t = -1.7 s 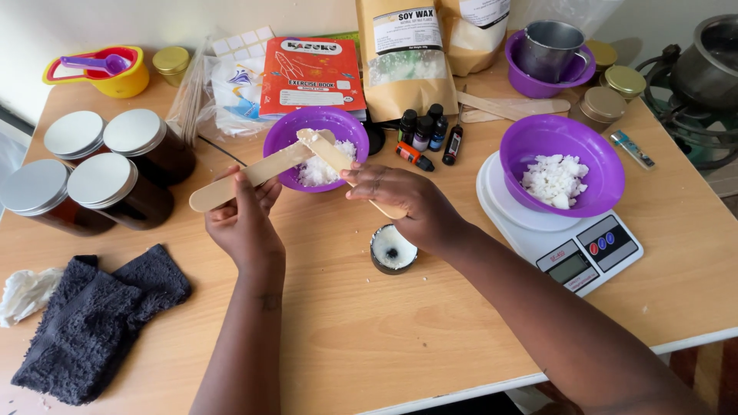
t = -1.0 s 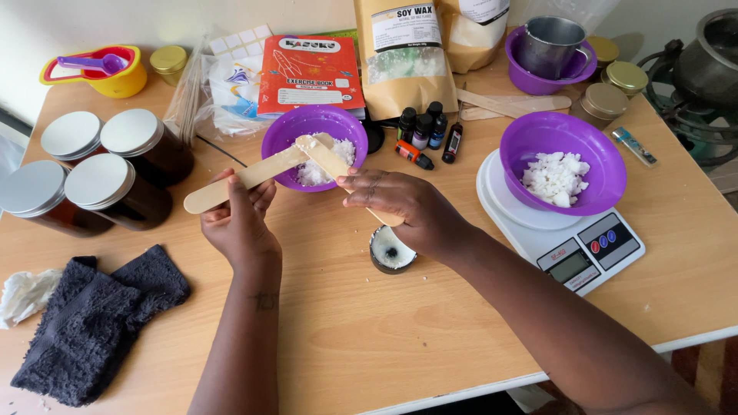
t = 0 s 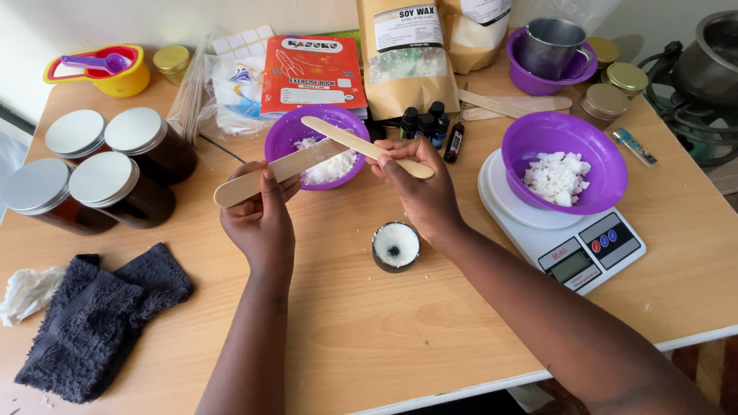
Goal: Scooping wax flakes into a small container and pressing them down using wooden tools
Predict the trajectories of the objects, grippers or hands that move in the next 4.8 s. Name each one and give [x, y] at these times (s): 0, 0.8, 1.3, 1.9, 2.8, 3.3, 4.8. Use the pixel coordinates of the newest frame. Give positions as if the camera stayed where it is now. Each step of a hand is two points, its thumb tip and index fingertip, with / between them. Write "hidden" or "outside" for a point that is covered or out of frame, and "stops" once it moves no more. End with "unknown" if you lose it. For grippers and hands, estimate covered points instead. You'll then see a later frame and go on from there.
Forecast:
wide wooden craft stick: [283, 169] [265, 163] [313, 173] [316, 176] [331, 186] [325, 185] [288, 172]
wide wooden craft stick: [367, 148] [377, 156] [366, 177] [368, 167] [362, 170] [368, 170] [407, 143]
left hand: [266, 172]/[266, 165] [250, 169]/[247, 163] [315, 184]/[326, 184] [320, 188]/[329, 188] [331, 199]/[344, 201] [326, 197]/[340, 198] [280, 179]/[281, 172]
right hand: [382, 159]/[391, 156] [394, 167]/[403, 164] [379, 191]/[370, 195] [379, 177]/[371, 179] [371, 182]/[361, 184] [377, 182]/[369, 184] [436, 141]/[444, 136]

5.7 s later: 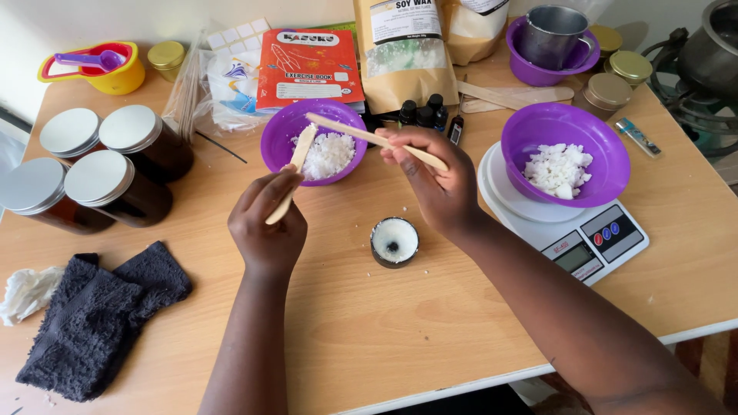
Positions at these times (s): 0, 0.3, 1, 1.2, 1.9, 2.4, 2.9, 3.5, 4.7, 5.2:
wide wooden craft stick: [294, 168] [302, 171] [274, 166] [288, 166] [296, 170] [304, 172] [301, 173] [261, 170] [253, 173] [253, 173]
wide wooden craft stick: [376, 139] [373, 145] [409, 127] [397, 120] [379, 134] [392, 131] [376, 138] [417, 114] [414, 204] [433, 202]
left hand: [280, 178]/[300, 175] [301, 182]/[316, 185] [267, 172]/[267, 166] [278, 172]/[291, 172] [290, 179]/[308, 181] [299, 179]/[316, 182] [297, 180]/[314, 183] [245, 176]/[237, 173] [393, 272]/[388, 217] [399, 267]/[390, 215]
right hand: [396, 153]/[389, 142] [387, 152]/[378, 147] [449, 124]/[449, 119] [436, 125]/[434, 114] [412, 141]/[404, 131] [435, 126]/[433, 120] [405, 145]/[403, 136] [460, 115]/[463, 111] [406, 165]/[417, 179] [465, 156]/[457, 201]

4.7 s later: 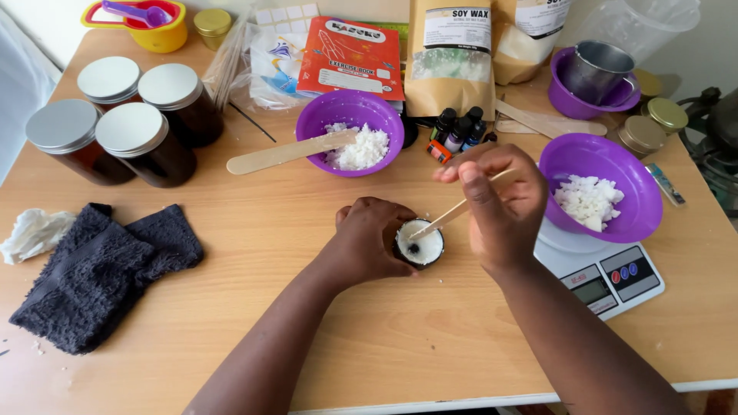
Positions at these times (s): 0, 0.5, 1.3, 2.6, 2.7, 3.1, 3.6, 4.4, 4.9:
wide wooden craft stick: [461, 207] [481, 208] [483, 217] [440, 202] [436, 198] [431, 181] [485, 208] [471, 199] [472, 209]
small dark jar of white wax: [419, 243] [416, 241] [418, 242] [415, 243] [415, 242] [414, 243] [412, 241] [410, 230] [412, 230]
left hand: [412, 275]/[414, 220] [419, 272]/[416, 218] [417, 272]/[414, 218] [413, 274]/[413, 217] [413, 274]/[412, 218] [412, 275]/[413, 220] [408, 271]/[409, 213] [427, 265]/[402, 216] [417, 262]/[408, 213]
right hand: [462, 167]/[466, 183] [528, 167]/[506, 212] [519, 177]/[500, 216] [451, 143]/[442, 187] [441, 131]/[434, 173] [436, 102]/[438, 135] [538, 147]/[519, 192] [510, 156]/[510, 191] [488, 180]/[485, 217]

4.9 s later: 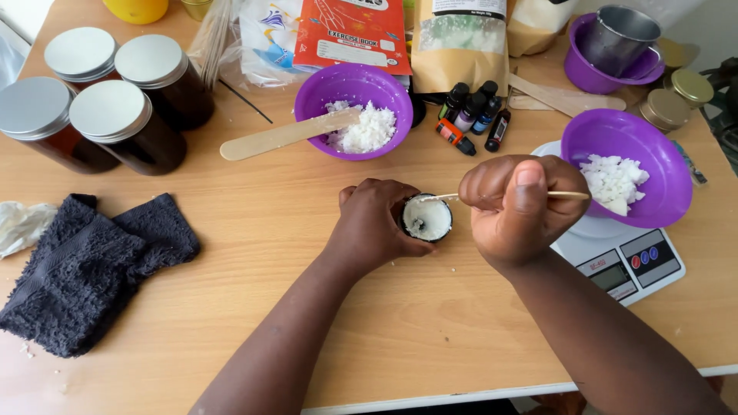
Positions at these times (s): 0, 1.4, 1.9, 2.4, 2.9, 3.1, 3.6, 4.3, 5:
wide wooden craft stick: [498, 196] [463, 173] [452, 158] [456, 150] [455, 152] [460, 159] [505, 169] [488, 198] [465, 174]
right hand: [519, 163]/[512, 205] [480, 117]/[471, 159] [469, 88]/[470, 138] [480, 73]/[483, 120] [480, 69]/[488, 114] [493, 74]/[490, 120] [574, 110]/[544, 159] [511, 168]/[493, 209] [487, 115]/[473, 169]

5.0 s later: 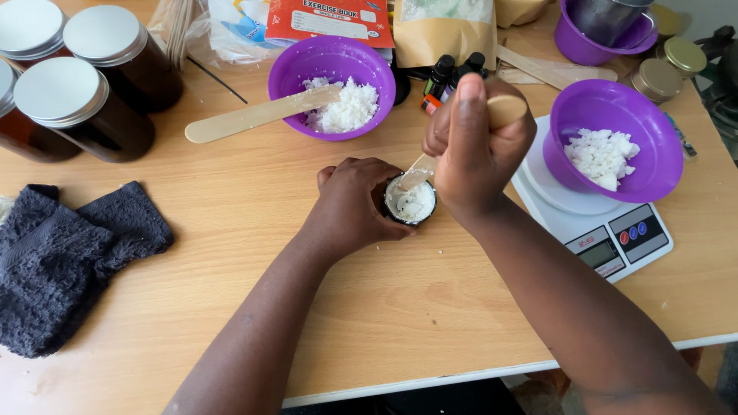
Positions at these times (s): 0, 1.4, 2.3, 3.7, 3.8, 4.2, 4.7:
wide wooden craft stick: [450, 150] [487, 155] [456, 154] [487, 146] [492, 148] [484, 163] [462, 173]
right hand: [473, 83]/[459, 144] [541, 98]/[519, 150] [478, 95]/[460, 144] [543, 76]/[524, 127] [552, 81]/[527, 135] [528, 117]/[513, 164] [469, 129]/[453, 180]

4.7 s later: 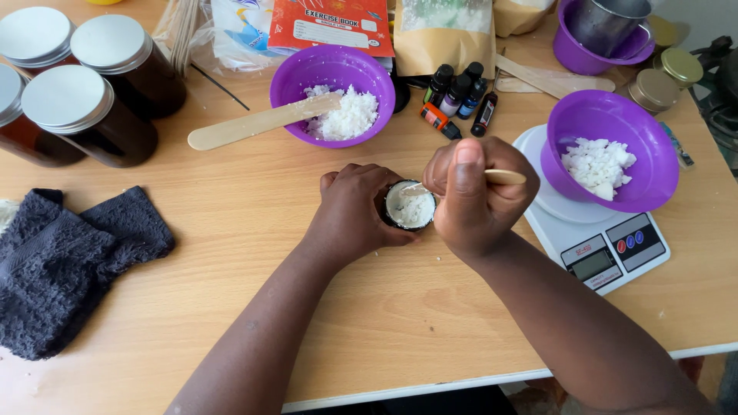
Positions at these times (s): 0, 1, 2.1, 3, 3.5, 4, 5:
wide wooden craft stick: [457, 183] [456, 140] [491, 164] [475, 180] [461, 177] [441, 156] [475, 150]
right hand: [463, 141]/[448, 189] [493, 54]/[489, 111] [545, 111]/[520, 155] [508, 146]/[496, 186] [478, 136]/[464, 181] [453, 91]/[439, 140] [537, 72]/[516, 130]

